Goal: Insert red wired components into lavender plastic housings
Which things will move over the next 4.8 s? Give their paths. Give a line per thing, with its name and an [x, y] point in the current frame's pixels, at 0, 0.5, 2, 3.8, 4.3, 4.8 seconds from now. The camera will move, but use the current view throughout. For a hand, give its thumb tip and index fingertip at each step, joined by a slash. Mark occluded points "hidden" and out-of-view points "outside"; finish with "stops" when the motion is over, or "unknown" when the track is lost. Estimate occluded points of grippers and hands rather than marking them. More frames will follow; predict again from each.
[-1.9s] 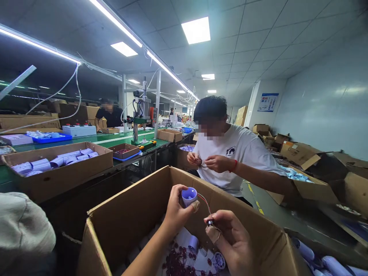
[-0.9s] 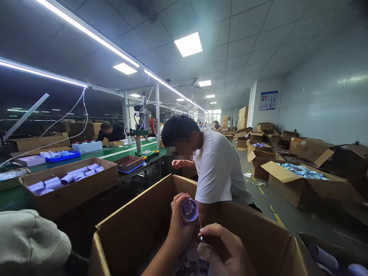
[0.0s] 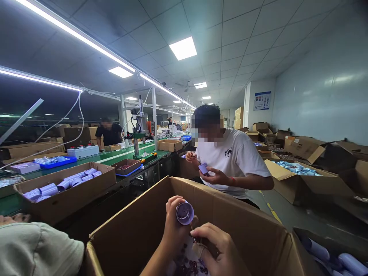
lavender plastic housing: [185, 213] [185, 217] [203, 240] hidden [202, 225] [202, 223]
red wired component: [195, 240] [196, 241] [202, 238] hidden hidden hidden
left hand: [192, 216]/[185, 202] [190, 219]/[186, 206] [204, 237]/[206, 226] unknown
right hand: [195, 248]/[188, 240] [196, 249]/[186, 241] [209, 237]/[200, 221] unknown

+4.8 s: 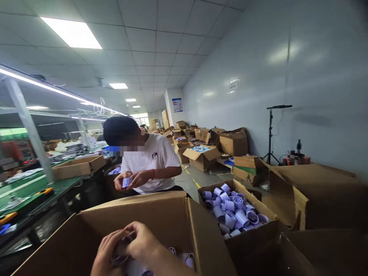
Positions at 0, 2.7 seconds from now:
left hand: [125, 250]/[130, 233] [101, 252]/[111, 244]

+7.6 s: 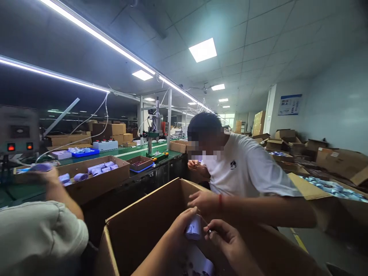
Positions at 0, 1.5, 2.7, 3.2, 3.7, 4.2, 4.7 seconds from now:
lavender plastic housing: [194, 228] [197, 210] [206, 225] [208, 229] [211, 235] [212, 238] hidden
left hand: [197, 207]/[199, 214] [198, 224]/[198, 203] [207, 225]/[206, 214] [212, 231]/[209, 218] [214, 235]/[214, 225] [212, 235]/[222, 231] [214, 243]/[225, 243]
right hand: [208, 233]/[206, 232] [215, 233]/[213, 231] [207, 232]/[208, 230] [207, 234]/[208, 236] [214, 231]/[210, 225] [215, 238]/[209, 215] [214, 239]/[207, 226]

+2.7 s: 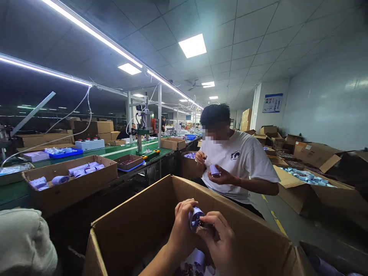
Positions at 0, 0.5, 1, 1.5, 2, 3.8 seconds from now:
lavender plastic housing: [196, 219] [198, 224] [201, 229] [202, 231] hidden hidden
left hand: [197, 220]/[196, 209] [202, 225]/[199, 213] [204, 229]/[203, 219] [202, 229]/[211, 224] [204, 236]/[214, 235] [196, 215]/[188, 226]
right hand: [197, 226]/[198, 224] [197, 228]/[198, 230] [203, 225]/[199, 219] [205, 231]/[199, 210] [204, 232]/[197, 220] outside

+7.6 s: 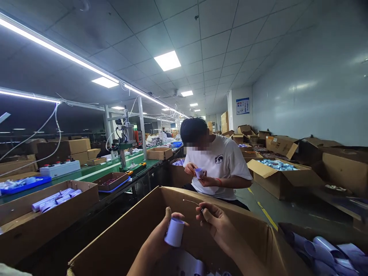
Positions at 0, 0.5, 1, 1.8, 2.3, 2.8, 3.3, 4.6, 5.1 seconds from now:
lavender plastic housing: [175, 232] [175, 216] [179, 220] [182, 219] [186, 221] [189, 222] [189, 230] [192, 242] [194, 228]
red wired component: [202, 214] [198, 221] [191, 235] [189, 242] [194, 226] [192, 222] hidden hidden hidden
left hand: [170, 207]/[182, 217] [185, 224]/[177, 207] [186, 227]/[184, 212] [186, 228]/[182, 210] [187, 228]/[186, 210] [189, 229]/[188, 210] [189, 231]/[188, 218] [190, 238]/[196, 236] [191, 234]/[192, 213]
right hand: [203, 211]/[200, 207] [199, 219]/[196, 217] [189, 238]/[188, 235] [186, 244]/[185, 242] [190, 226]/[189, 222] [192, 222]/[191, 221] [189, 232]/[187, 231] [189, 240]/[184, 226] [193, 226]/[191, 213]

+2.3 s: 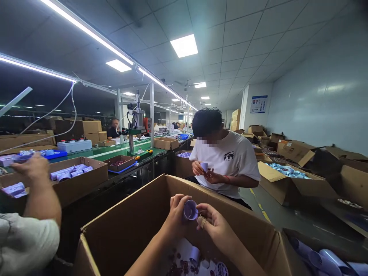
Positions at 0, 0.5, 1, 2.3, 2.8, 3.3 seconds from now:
lavender plastic housing: [190, 210] [194, 211] [193, 219] [195, 231] [198, 218] outside
left hand: [191, 217]/[191, 200] [193, 218]/[194, 201] [193, 220]/[194, 208] [194, 227]/[200, 226] [194, 223]/[197, 203] [198, 219]/[196, 216]
right hand: [196, 216]/[194, 211] [197, 213]/[196, 211] [193, 221]/[191, 220] [192, 228]/[188, 214] [198, 216]/[196, 203] outside

